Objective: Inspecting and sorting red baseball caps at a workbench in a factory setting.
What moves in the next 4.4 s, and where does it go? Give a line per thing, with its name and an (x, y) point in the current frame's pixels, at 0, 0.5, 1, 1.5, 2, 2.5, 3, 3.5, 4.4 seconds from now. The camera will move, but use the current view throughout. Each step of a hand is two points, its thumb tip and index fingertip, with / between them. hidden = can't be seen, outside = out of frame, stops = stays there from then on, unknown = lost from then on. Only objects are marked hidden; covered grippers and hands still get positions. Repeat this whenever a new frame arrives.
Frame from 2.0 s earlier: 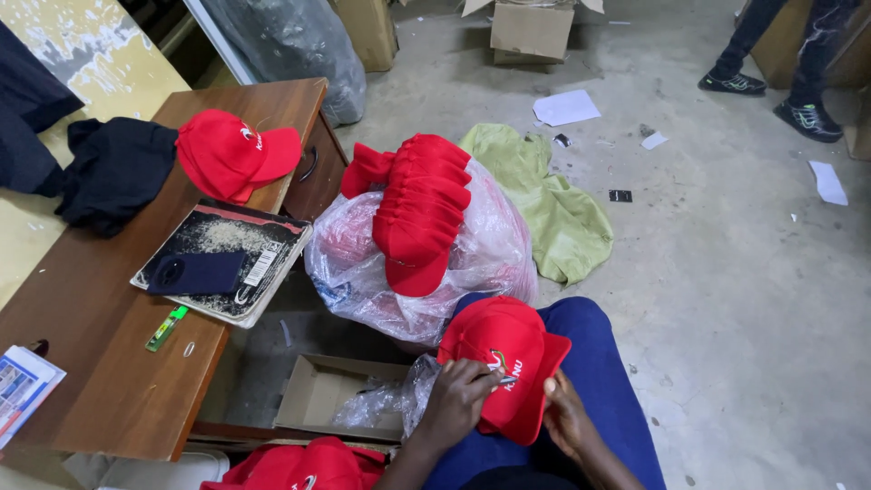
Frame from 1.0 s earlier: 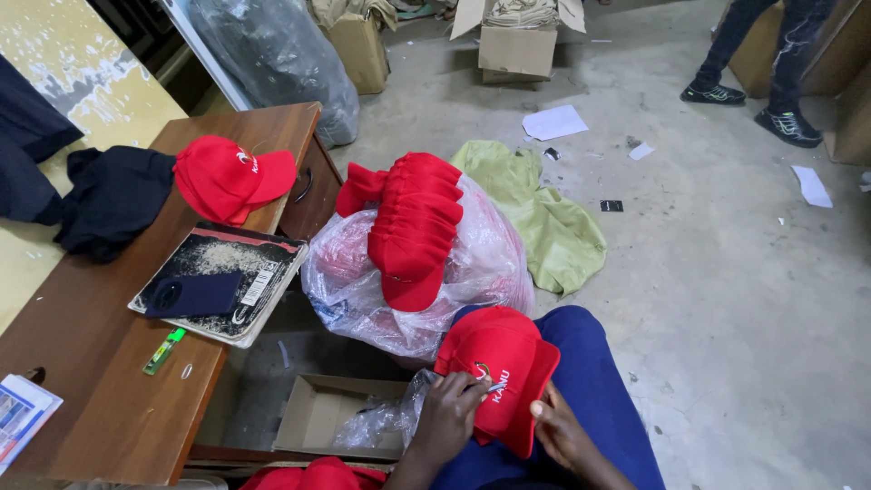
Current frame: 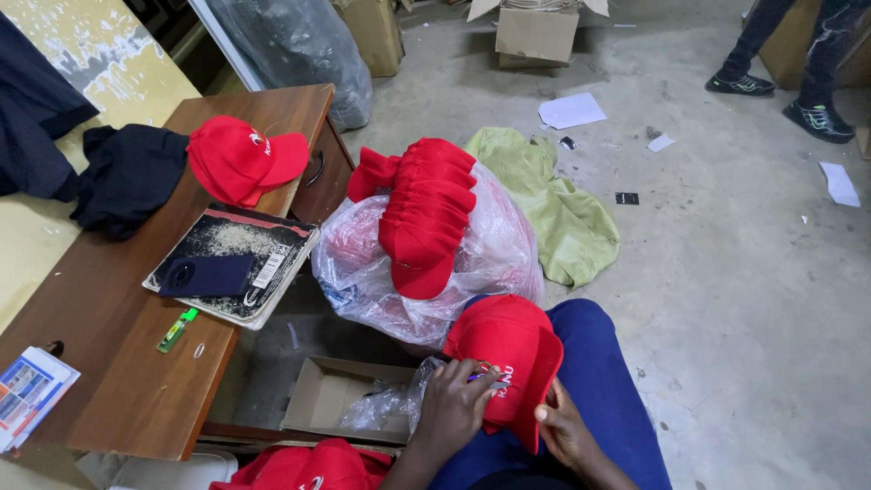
red KANU baseball cap: (506, 365) (506, 363) (509, 364) (515, 365) (525, 352) (525, 352) (525, 351) (544, 339) (541, 356)
red KANU baseball cap: hidden hidden hidden hidden hidden hidden hidden (468, 344) (465, 326)
small purple thread snips: (487, 381) (492, 377) (496, 374) (475, 387) (440, 359) (442, 359) (444, 360) (456, 362) (496, 361)
left hand: (488, 391)/(499, 371) (486, 387)/(499, 376) (494, 381)/(503, 365) (489, 385)/(505, 366) (448, 350)/(453, 334) (448, 348)/(461, 344) (459, 352)/(458, 351) (479, 363)/(459, 353) (497, 368)/(495, 336)
right hand: (534, 409)/(527, 359) (534, 413)/(526, 358) (541, 404)/(530, 359) (557, 392)/(543, 369) (585, 385)/(568, 356) (583, 386)/(566, 358) (580, 384)/(564, 355) (581, 391)/(573, 352) (559, 423)/(548, 377)

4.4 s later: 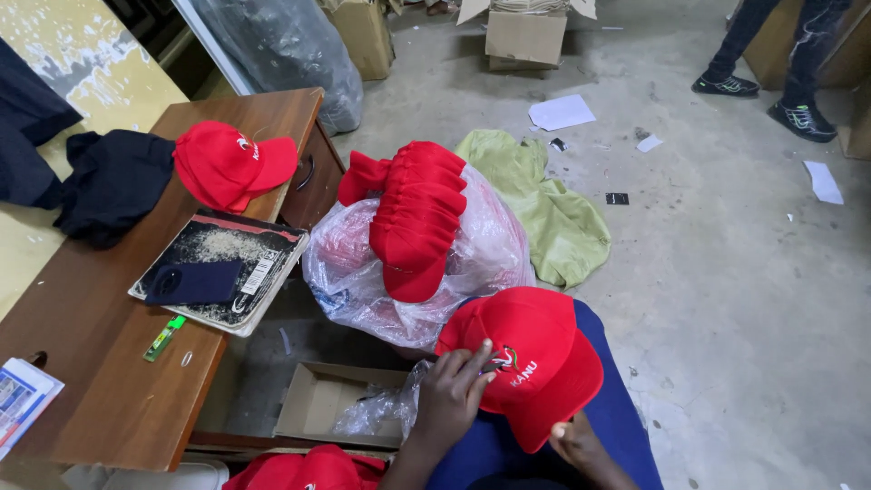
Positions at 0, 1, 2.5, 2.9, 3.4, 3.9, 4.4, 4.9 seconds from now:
red KANU baseball cap: (533, 361) (532, 365) (607, 343) (611, 338) (633, 271) (555, 249) stops
red KANU baseball cap: (457, 331) (457, 331) (494, 354) (494, 355) (497, 355) (493, 349) (508, 334) (518, 349)
small purple thread snips: (489, 366) (492, 366) (498, 404) (498, 404) (500, 406) (500, 408) (518, 414) (505, 397)
left hand: (490, 374)/(488, 341) (487, 374)/(492, 348) (507, 421)/(494, 400) (507, 421)/(495, 399) (504, 419)/(495, 403) (496, 411)/(493, 397) (509, 404)/(507, 370) (520, 387)/(516, 354)
right hand: (553, 427)/(542, 381) (546, 435)/(540, 387) (626, 385)/(633, 350) (633, 378)/(639, 352) (645, 281)/(647, 274) (581, 295)/(578, 288) (553, 379)/(537, 364) (573, 372)/(548, 347)

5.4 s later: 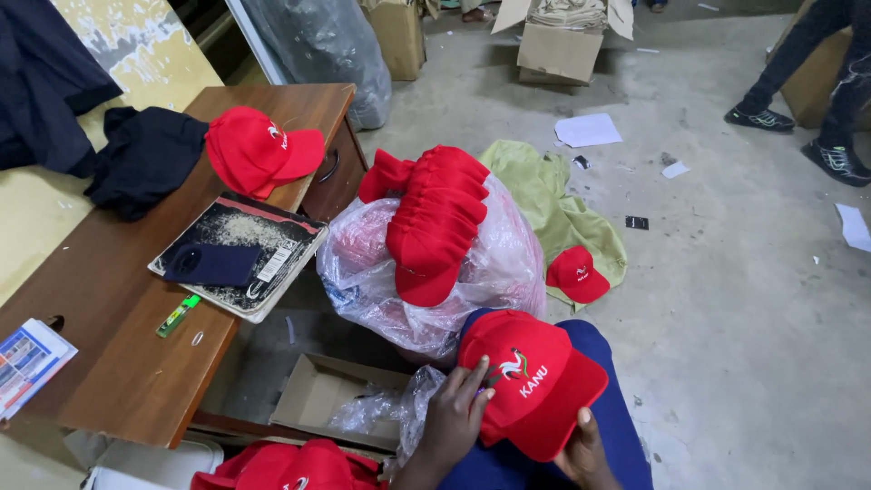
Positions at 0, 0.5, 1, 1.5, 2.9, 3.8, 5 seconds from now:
red KANU baseball cap: (528, 381) (528, 384) (528, 386) (528, 387) (512, 377) (510, 380) (507, 385)
small purple thread snips: (486, 382) (493, 386) (492, 386) (490, 386) (498, 404) stops
left hand: (490, 389)/(487, 355) (491, 394)/(488, 362) (484, 394)/(492, 365) (485, 395)/(492, 365) (493, 415)/(502, 394) (493, 413)/(501, 399) (488, 411)/(497, 393)
right hand: (580, 408)/(557, 379) (565, 434)/(543, 393) (563, 441)/(543, 399) (562, 444)/(540, 398) (547, 407)/(529, 379) (544, 405)/(526, 381) (527, 431)/(516, 390)

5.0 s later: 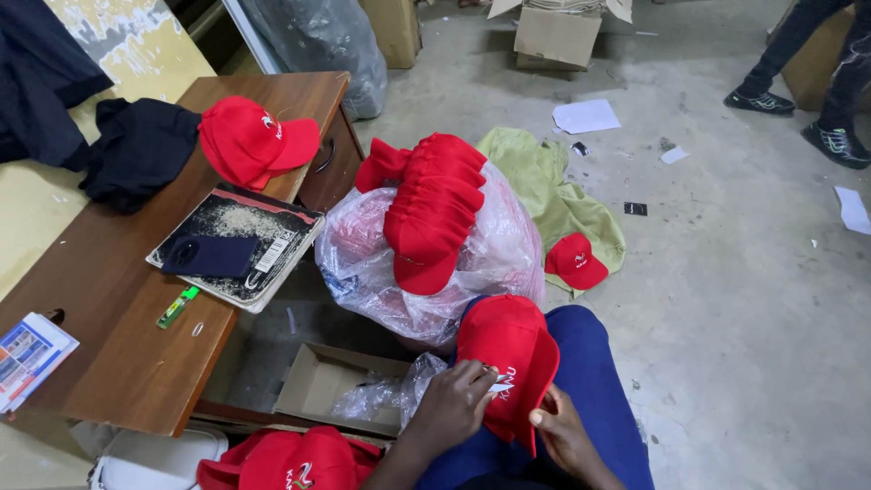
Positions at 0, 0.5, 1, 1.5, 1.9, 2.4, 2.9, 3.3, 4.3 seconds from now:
red KANU baseball cap: (508, 367) (506, 368) (509, 366) (510, 365) (509, 365) (507, 368) (513, 367) (515, 369) (498, 349)
small purple thread snips: (495, 388) (497, 383) (497, 387) (499, 389) (500, 386) (496, 390) (478, 374) (489, 387) hidden
left hand: (489, 393)/(498, 375) (489, 391)/(499, 374) (495, 394)/(499, 375) (495, 397)/(501, 378) (494, 393)/(502, 380) (490, 395)/(499, 382) (487, 378)/(491, 359) (483, 387)/(501, 362) (307, 485)/(295, 481)
right hand: (528, 412)/(516, 373) (530, 413)/(515, 374) (541, 400)/(518, 367) (543, 397)/(521, 368) (539, 399)/(520, 370) (539, 398)/(519, 370) (547, 398)/(524, 365) (554, 395)/(530, 369) (502, 426)/(485, 412)

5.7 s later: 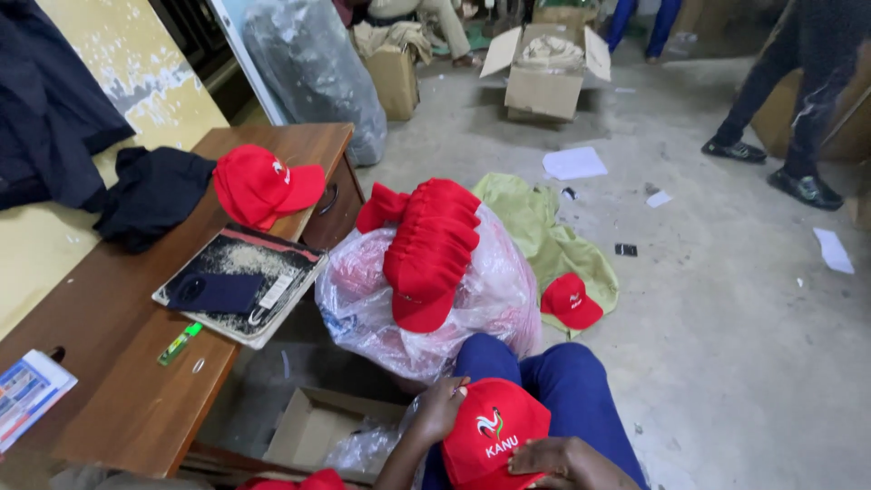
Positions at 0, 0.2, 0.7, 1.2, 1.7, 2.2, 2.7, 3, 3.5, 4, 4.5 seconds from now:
red KANU baseball cap: (495, 433) (493, 407) (508, 406) (519, 408) (520, 419) (521, 416) (513, 423) stops
small purple thread snips: hidden hidden (424, 400) (445, 405) (467, 421) (452, 416) (458, 423) (457, 407) (478, 427) stops
left hand: (464, 386)/(469, 380) (448, 364)/(452, 352) (440, 390)/(443, 373) (450, 395)/(452, 375) (470, 417)/(463, 393) (459, 409)/(459, 392) (462, 416)/(463, 398) (465, 417)/(456, 393) (481, 438)/(483, 405) stops
right hand: (533, 484)/(513, 469) (534, 456)/(525, 417) (542, 431)/(532, 413) (589, 421)/(545, 405) (579, 413)/(523, 406) (586, 410)/(530, 399) (553, 435)/(521, 407) (546, 422)/(515, 405) (547, 417)/(510, 403) stops

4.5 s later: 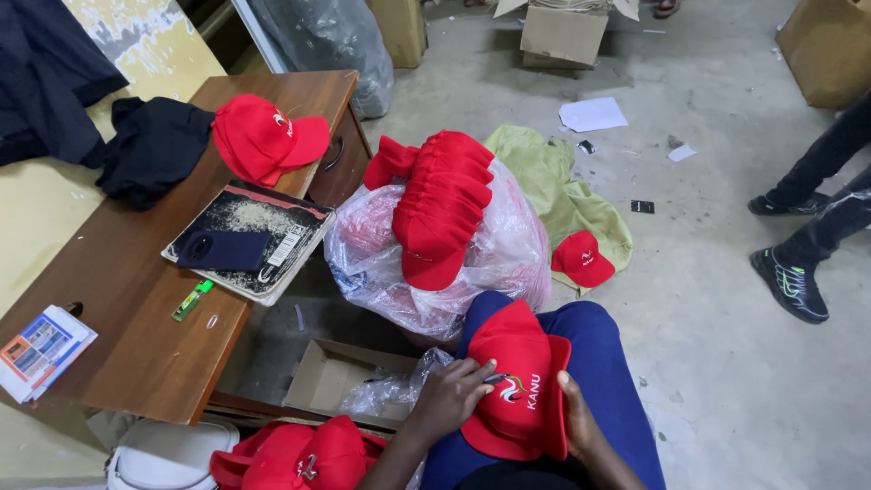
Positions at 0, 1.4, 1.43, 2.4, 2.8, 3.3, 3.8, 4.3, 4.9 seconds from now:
small purple thread snips: (491, 380) (505, 390) (506, 390) (502, 387) (510, 397) stops
left hand: (489, 389)/(496, 362) (503, 398)/(509, 384) (503, 397)/(509, 384) (500, 395)/(507, 380) (510, 402)/(514, 379) (501, 402)/(509, 382) stops
right hand: (558, 372)/(521, 358) (557, 360)/(523, 354) (558, 361)/(524, 354) (557, 363)/(522, 356) (545, 375)/(528, 367) (543, 378)/(530, 371) (541, 379)/(524, 376) stops

